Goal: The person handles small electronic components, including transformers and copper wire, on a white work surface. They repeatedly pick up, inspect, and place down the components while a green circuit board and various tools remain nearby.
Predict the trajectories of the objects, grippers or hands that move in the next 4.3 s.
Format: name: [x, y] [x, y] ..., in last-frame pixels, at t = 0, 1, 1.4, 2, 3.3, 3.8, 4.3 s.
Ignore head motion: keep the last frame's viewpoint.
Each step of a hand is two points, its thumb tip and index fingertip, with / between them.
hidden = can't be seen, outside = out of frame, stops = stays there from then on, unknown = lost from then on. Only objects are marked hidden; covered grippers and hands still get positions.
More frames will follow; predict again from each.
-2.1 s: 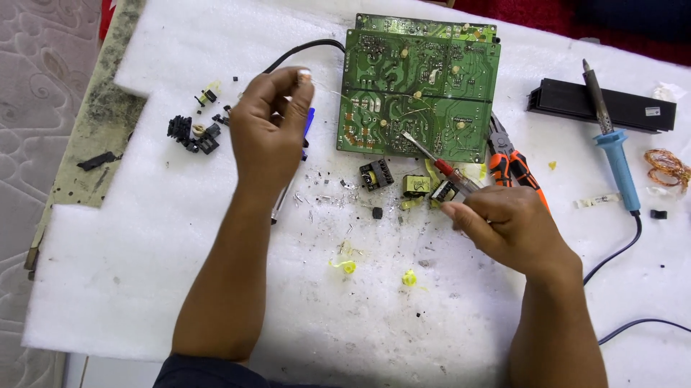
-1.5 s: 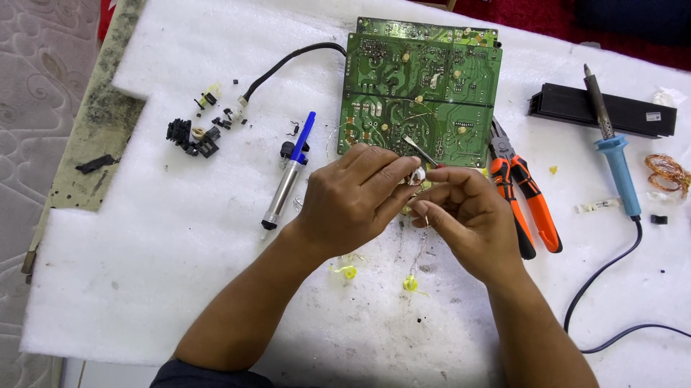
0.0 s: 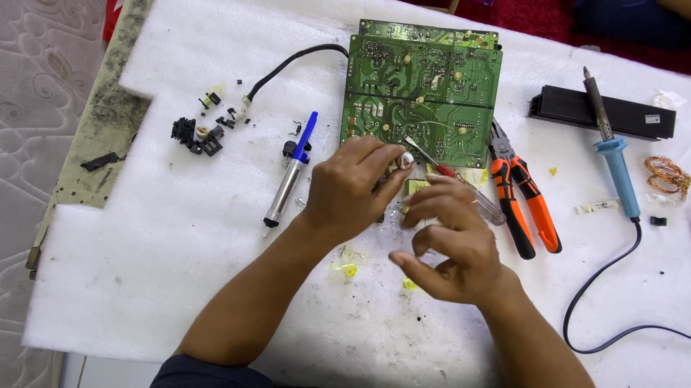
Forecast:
small white ring coil with copper wire: [404, 161] [324, 92] [414, 171] [423, 181] [419, 176] [341, 105] [352, 109]
left hand: [404, 169]/[401, 151] [329, 103]/[326, 91] [416, 179]/[414, 155] [422, 191]/[426, 167] [414, 179]/[415, 163] [349, 111]/[339, 95] [357, 116]/[349, 99]
right hand: [387, 255]/[415, 257] [415, 245]/[412, 207] [440, 189]/[462, 148] [440, 189]/[439, 180] [424, 196]/[422, 194] [431, 260]/[423, 269] [448, 212]/[435, 218]

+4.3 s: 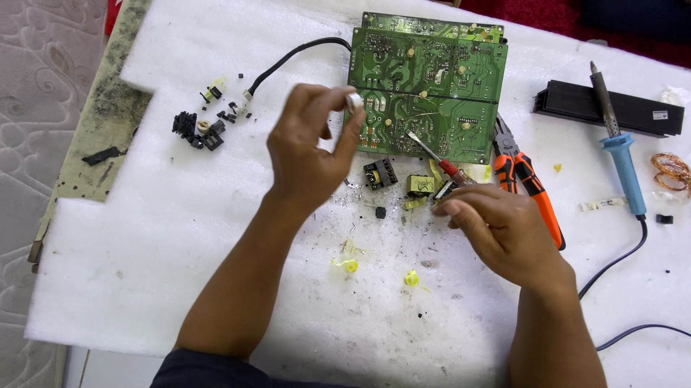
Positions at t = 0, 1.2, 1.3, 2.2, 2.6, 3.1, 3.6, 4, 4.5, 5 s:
small white ring coil with copper wire: [354, 102] [410, 155] [399, 144] [426, 178] [429, 175] [389, 137] [425, 173] [426, 175] [339, 97] [310, 80]
left hand: [359, 110]/[351, 92] [410, 162]/[408, 137] [400, 150]/[397, 127] [427, 178]/[430, 161] [429, 184]/[434, 159] [390, 150]/[391, 121] [427, 174]/[426, 158] [423, 178]/[426, 165] [344, 102]/[329, 90] [316, 86]/[306, 76]
right hand: [450, 208]/[438, 214] [444, 203]/[432, 164] [458, 202]/[441, 158] [474, 156]/[469, 165] [471, 170]/[453, 164] [452, 198]/[451, 163] [441, 191]/[453, 183] [418, 215]/[431, 212] [376, 313]/[399, 292] [453, 238]/[478, 199]

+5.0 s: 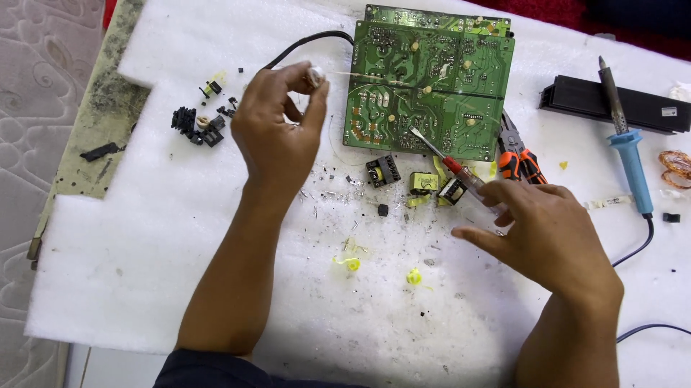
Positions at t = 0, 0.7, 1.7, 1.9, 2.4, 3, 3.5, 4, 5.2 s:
small white ring coil with copper wire: [315, 77] [435, 176] [420, 160] [363, 105] [325, 80] [422, 160] [437, 182] [435, 179] [359, 103]
left hand: [321, 82]/[311, 72] [438, 183]/[438, 161] [415, 166]/[415, 149] [366, 113]/[359, 100] [332, 90]/[324, 78] [428, 164]/[422, 144] [439, 189]/[441, 168] [432, 186]/[435, 166] [361, 108]/[352, 91]
right hand: [457, 239]/[483, 199] [455, 179]/[460, 175] [403, 249]/[425, 249] [385, 308]/[407, 296] [475, 205]/[495, 169] [452, 198]/[456, 167] [449, 187]/[448, 177] [456, 179]/[459, 172] [440, 267]/[461, 155]

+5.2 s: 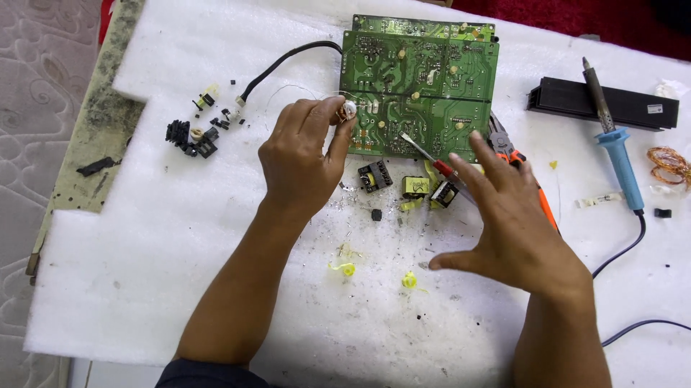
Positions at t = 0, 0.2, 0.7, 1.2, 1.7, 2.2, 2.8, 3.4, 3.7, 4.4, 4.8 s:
small white ring coil with copper wire: [348, 110] [367, 118] [429, 184] [426, 181] [430, 184] [433, 190] [405, 149] [355, 111] [326, 92] [340, 100] [424, 171]
left hand: [351, 115]/[341, 99] [369, 125]/[361, 108] [429, 191]/[433, 169] [424, 187]/[426, 165] [430, 191]/[433, 170] [433, 196]/[436, 177] [405, 159]/[400, 135] [360, 120]/[349, 103] [332, 101]/[326, 91] [344, 109]/[336, 98] [423, 178]/[420, 157]
right hand: [434, 269]/[450, 158] [428, 244]/[444, 164] [447, 185]/[447, 179] [448, 185]/[448, 183] [452, 192]/[450, 174] [441, 192]/[437, 184] [383, 260]/[404, 255] [401, 270]/[415, 282] [414, 309]/[387, 287] [490, 221]/[502, 195] [435, 185]/[438, 174]

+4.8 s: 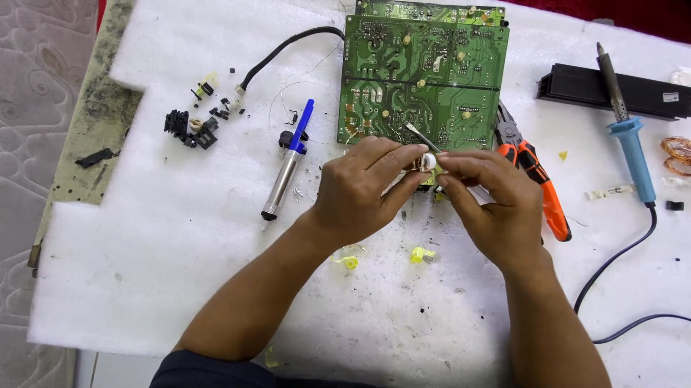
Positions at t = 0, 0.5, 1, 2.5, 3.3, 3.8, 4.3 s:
small white ring coil with copper wire: [426, 162] [425, 161] [432, 171] [419, 159] [429, 167] [415, 156] [288, 65]
left hand: [426, 170]/[422, 148] [424, 171]/[425, 147] [432, 178]/[429, 160] [429, 167]/[415, 147] [429, 176]/[424, 151] [423, 164]/[410, 144] [295, 70]/[283, 62]
right hand: [439, 177]/[441, 165] [452, 168]/[453, 166] [431, 185]/[435, 182] [435, 182]/[443, 162] [455, 170]/[457, 165] [396, 228]/[407, 220] [463, 213]/[448, 193]

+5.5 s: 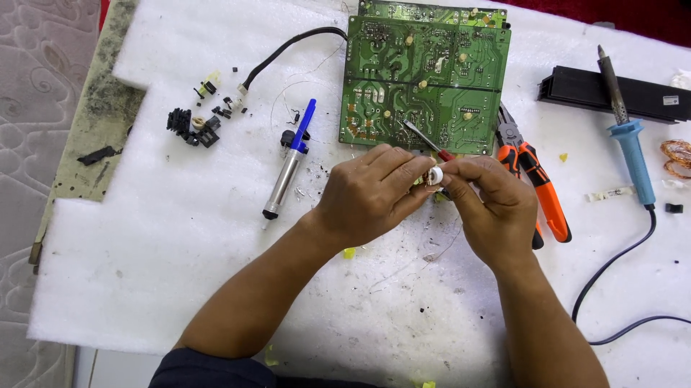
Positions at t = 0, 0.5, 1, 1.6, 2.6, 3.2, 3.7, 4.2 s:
small white ring coil with copper wire: [433, 176] [432, 172] [424, 163] [290, 67] [416, 161] [424, 170] stops
left hand: [435, 182]/[433, 161] [433, 182]/[430, 160] [427, 168]/[416, 150] [300, 71]/[289, 62] [419, 170]/[414, 149] [425, 174]/[418, 160] [425, 169]/[415, 158] [428, 174]/[425, 158]
right hand: [445, 173]/[445, 168] [444, 175]/[445, 169] [397, 210]/[417, 211] [473, 241]/[470, 266] [430, 185]/[430, 169] [426, 182]/[436, 174] [433, 172]/[432, 161] [441, 169]/[440, 169]

